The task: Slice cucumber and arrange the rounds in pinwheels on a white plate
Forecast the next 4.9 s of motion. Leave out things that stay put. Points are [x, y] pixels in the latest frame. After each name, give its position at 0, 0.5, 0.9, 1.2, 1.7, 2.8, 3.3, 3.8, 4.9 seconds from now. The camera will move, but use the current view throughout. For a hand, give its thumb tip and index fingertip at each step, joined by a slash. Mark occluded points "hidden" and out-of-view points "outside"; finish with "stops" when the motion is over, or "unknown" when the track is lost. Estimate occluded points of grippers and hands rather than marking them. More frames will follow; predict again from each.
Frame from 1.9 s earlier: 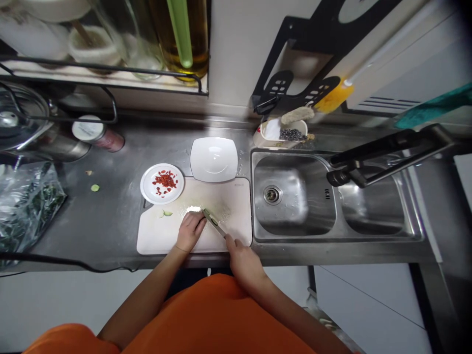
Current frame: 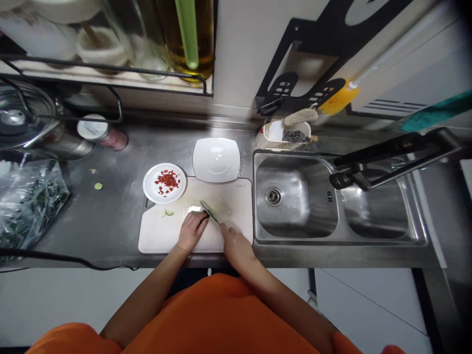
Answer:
kitchen knife: [215, 219] [220, 229] [220, 229] [218, 226] [212, 217] [220, 230] [220, 229] [216, 223] [219, 226]
right hand: [230, 236]/[223, 227] [240, 252]/[229, 241] [238, 250]/[229, 240] [234, 245]/[227, 238] [226, 233]/[219, 227] [237, 252]/[227, 238] [236, 249]/[227, 239] [230, 240]/[223, 233] [236, 246]/[227, 235]

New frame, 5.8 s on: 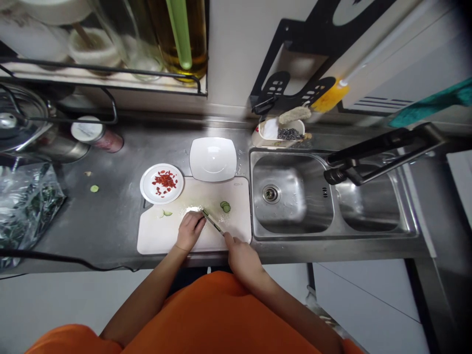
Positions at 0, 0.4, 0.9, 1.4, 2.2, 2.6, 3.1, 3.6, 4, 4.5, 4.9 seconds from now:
kitchen knife: [218, 228] [219, 228] [217, 226] [212, 220] [218, 226] [219, 229] [218, 228] [213, 221] [209, 215] [215, 222] [217, 228]
cucumber slice: hidden hidden hidden hidden hidden hidden hidden hidden [208, 210] [220, 204] [220, 204]
right hand: [235, 247]/[226, 238] [234, 246]/[226, 237] [232, 243]/[225, 237] [226, 234]/[220, 231] [235, 245]/[227, 239] [235, 247]/[226, 239] [233, 244]/[226, 239] [227, 237]/[220, 232] [225, 231]/[217, 225] [231, 244]/[223, 236] [232, 246]/[225, 240]

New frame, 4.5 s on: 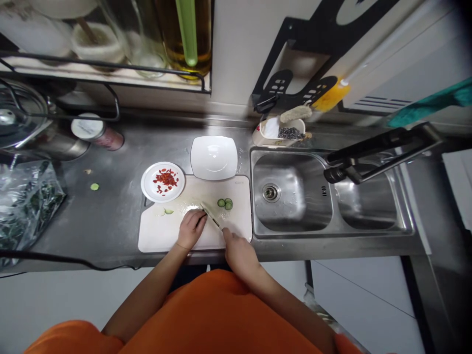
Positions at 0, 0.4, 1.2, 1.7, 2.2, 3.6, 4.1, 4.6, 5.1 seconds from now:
kitchen knife: [216, 220] [218, 226] [215, 221] [211, 213] [218, 228] [208, 213] [219, 217] [226, 220] [230, 230]
dark green cucumber piece: [199, 220] [200, 220] [199, 219] [200, 220] [199, 220] [199, 220] [177, 218] [166, 219] [156, 220]
cucumber slice: hidden hidden hidden hidden hidden hidden hidden [222, 219] [211, 216]
left hand: [204, 218]/[206, 214] [204, 218]/[206, 215] [204, 217]/[206, 215] [205, 217]/[207, 214] [204, 217]/[205, 216] [204, 217]/[206, 215] [181, 216]/[180, 212] [183, 221]/[180, 212] [220, 237]/[224, 232]
right hand: [233, 242]/[225, 234] [234, 244]/[226, 238] [230, 238]/[223, 234] [224, 230]/[218, 225] [234, 245]/[226, 239] [221, 228]/[215, 224] [233, 233]/[226, 225] [240, 233]/[235, 223] [241, 239]/[235, 231]

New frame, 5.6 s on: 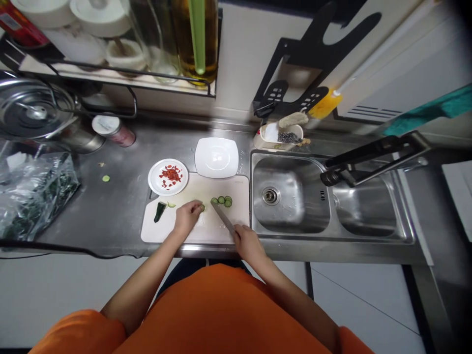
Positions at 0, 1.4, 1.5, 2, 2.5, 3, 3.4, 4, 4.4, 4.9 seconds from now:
kitchen knife: [227, 222] [212, 221] [212, 221] [210, 221] [220, 227] [226, 226] [228, 227] [231, 227] [231, 226] [224, 222]
cucumber slice: [202, 207] [200, 206] [200, 206] [200, 206] [198, 205] [198, 203] [192, 202] [183, 199] stops
cucumber slice: [214, 202] [214, 202] [214, 202] [214, 202] [214, 202] [214, 202] [214, 202] [215, 201] [215, 200] [202, 206]
left hand: [203, 206]/[202, 204] [198, 209]/[199, 204] [198, 209]/[199, 204] [198, 209]/[199, 204] [196, 207]/[195, 203] [198, 208]/[200, 202] [186, 203]/[187, 197] [216, 202]/[220, 198] [213, 202]/[215, 202] [198, 206]/[198, 207]
right hand: [237, 233]/[234, 234] [224, 237]/[218, 233] [224, 237]/[218, 233] [223, 238]/[216, 233] [238, 250]/[228, 242] [244, 249]/[235, 240] [245, 248]/[236, 238] [248, 249]/[239, 241] [247, 247]/[239, 239] [240, 243]/[232, 234]

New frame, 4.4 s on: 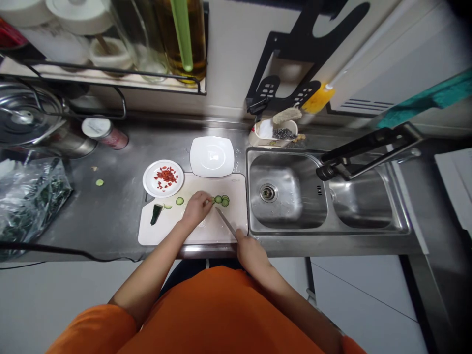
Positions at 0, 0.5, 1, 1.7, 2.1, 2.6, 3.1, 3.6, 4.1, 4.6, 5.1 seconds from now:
kitchen knife: [229, 225] [222, 221] [211, 221] [210, 220] [214, 226] [219, 228] [222, 228] [228, 225] [228, 226] [229, 225] [226, 222]
cucumber slice: [212, 200] [199, 206] [199, 206] [199, 205] [199, 206] [199, 206] [189, 203] [179, 200] stops
cucumber slice: hidden [211, 200] [211, 200] [211, 200] [211, 200] [211, 200] [211, 200] [211, 200] [212, 199] [213, 202] [201, 207]
left hand: [210, 202]/[212, 202] [195, 206]/[195, 207] [196, 209]/[196, 203] [196, 209]/[196, 203] [196, 206]/[196, 204] [193, 206]/[196, 206] [173, 200]/[174, 197] [210, 203]/[212, 194] [207, 202]/[211, 202] [209, 200]/[213, 201] [198, 204]/[202, 207]
right hand: [245, 245]/[238, 237] [238, 242]/[230, 233] [225, 238]/[219, 233] [222, 237]/[216, 232] [229, 245]/[222, 236] [237, 249]/[228, 242] [240, 249]/[231, 241] [246, 246]/[237, 238] [245, 245]/[236, 237] [246, 244]/[237, 238] [242, 242]/[234, 234]

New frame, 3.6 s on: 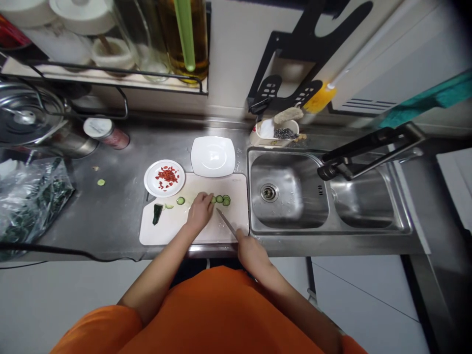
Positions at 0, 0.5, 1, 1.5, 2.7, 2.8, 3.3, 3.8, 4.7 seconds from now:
kitchen knife: [229, 225] [229, 225] [230, 225] [227, 222] [212, 220] [212, 220] [212, 220] [210, 219] [221, 226]
cucumber slice: [213, 200] [213, 199] [214, 202] [203, 207] [200, 205] stops
left hand: [211, 203]/[214, 194] [208, 202]/[213, 202] [210, 200]/[214, 200] [200, 204]/[203, 207] [198, 207]/[199, 203] [198, 207]/[199, 202] [199, 207]/[199, 203] [198, 208]/[199, 203] [194, 203]/[195, 203]
right hand: [247, 246]/[238, 237] [246, 245]/[238, 237] [247, 244]/[238, 237] [243, 242]/[236, 234] [224, 237]/[218, 230] [224, 237]/[218, 231] [224, 237]/[218, 230] [223, 237]/[216, 229] [240, 249]/[231, 240]

